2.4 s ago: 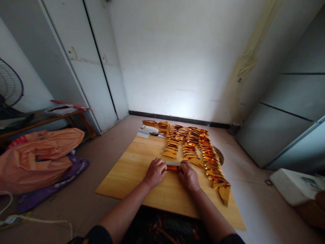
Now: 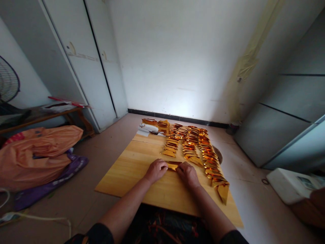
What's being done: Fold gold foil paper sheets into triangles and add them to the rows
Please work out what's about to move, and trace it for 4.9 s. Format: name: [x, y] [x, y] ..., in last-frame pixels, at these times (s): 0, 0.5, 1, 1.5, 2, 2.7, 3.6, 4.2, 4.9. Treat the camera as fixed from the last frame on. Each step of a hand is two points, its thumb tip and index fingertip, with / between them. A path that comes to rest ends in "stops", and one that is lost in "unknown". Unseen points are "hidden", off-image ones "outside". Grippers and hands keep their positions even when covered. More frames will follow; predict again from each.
left hand: [165, 167]/[167, 169] [164, 167]/[169, 165] [164, 167]/[169, 164] [167, 167]/[169, 170] [168, 171]/[169, 174] [169, 173]/[169, 173] [166, 175]/[168, 176] [165, 174]/[168, 176] [166, 170]/[170, 162]
right hand: [179, 168]/[178, 171] [180, 168]/[179, 170] [180, 167]/[179, 169] [180, 168]/[179, 168] [183, 168]/[180, 170] [176, 169]/[176, 170] [182, 168]/[179, 170] [185, 166]/[181, 164] [181, 169]/[177, 167]

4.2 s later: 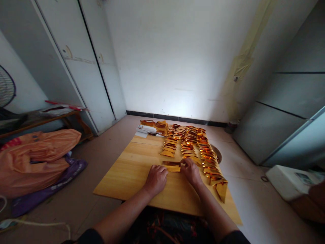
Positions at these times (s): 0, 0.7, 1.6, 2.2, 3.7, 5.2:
left hand: [165, 175]/[167, 176] [165, 170]/[169, 163] [166, 176]/[167, 178] [164, 176]/[166, 176] [158, 175]/[161, 177] [168, 178]/[170, 174]
right hand: [183, 166]/[180, 164] [180, 169]/[176, 167] [181, 168]/[178, 169] [179, 170]/[176, 170] [175, 179]/[174, 177] [179, 169]/[176, 162]

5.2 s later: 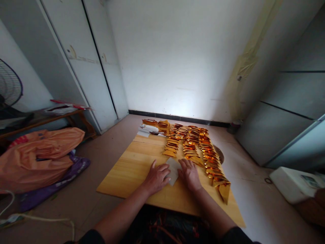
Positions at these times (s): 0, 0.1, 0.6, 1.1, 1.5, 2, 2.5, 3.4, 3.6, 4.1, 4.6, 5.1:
right hand: [181, 169]/[178, 162] [181, 169]/[180, 160] [177, 169]/[173, 166] [173, 174]/[170, 170] [172, 174]/[171, 172] [176, 182]/[173, 177] [179, 184]/[175, 179] [176, 180]/[174, 176] [176, 178]/[174, 178] [174, 172]/[175, 175] stops

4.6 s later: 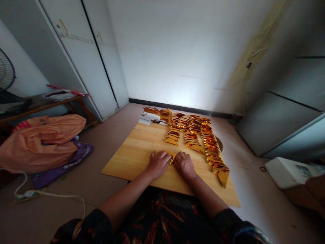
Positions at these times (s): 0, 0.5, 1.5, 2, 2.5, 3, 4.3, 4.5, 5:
left hand: [167, 162]/[172, 158] [168, 162]/[171, 163] [169, 163]/[171, 161] [168, 162]/[171, 161] [166, 160]/[169, 162] [165, 166]/[170, 164] stops
right hand: [175, 159]/[175, 160] [176, 159]/[175, 160] [180, 160]/[175, 160] [179, 159]/[175, 160] [172, 168]/[171, 166] [175, 166]/[172, 164] [175, 162]/[173, 164] [173, 162]/[172, 163] [172, 160]/[172, 162]

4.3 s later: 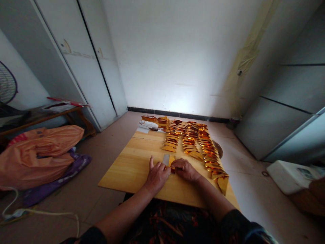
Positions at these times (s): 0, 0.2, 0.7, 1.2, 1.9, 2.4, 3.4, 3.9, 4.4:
left hand: [169, 170]/[168, 172] [169, 171]/[168, 173] [165, 175]/[168, 174] [164, 175]/[168, 174] [163, 175]/[169, 171] [164, 175]/[169, 173] [166, 175]/[167, 174] [160, 167]/[161, 169] [162, 168]/[163, 171]
right hand: [174, 170]/[171, 173] [172, 170]/[171, 172] [171, 168]/[170, 170] [171, 167]/[172, 168] [171, 166]/[172, 168] [172, 167]/[172, 168] [172, 165]/[171, 166] [171, 173]/[170, 174] [172, 171]/[172, 173]

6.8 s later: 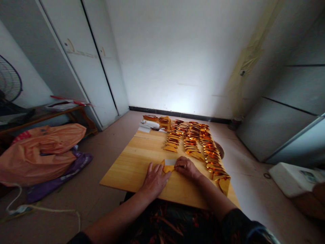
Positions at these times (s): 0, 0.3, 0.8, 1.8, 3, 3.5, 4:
left hand: [167, 177]/[170, 173] [167, 178]/[170, 173] [167, 178]/[170, 173] [170, 180]/[171, 170] [163, 169]/[164, 170] stops
right hand: [175, 167]/[175, 169] [174, 166]/[175, 167] [173, 165]/[174, 165] [175, 163]/[173, 164] [171, 174]/[172, 172] stops

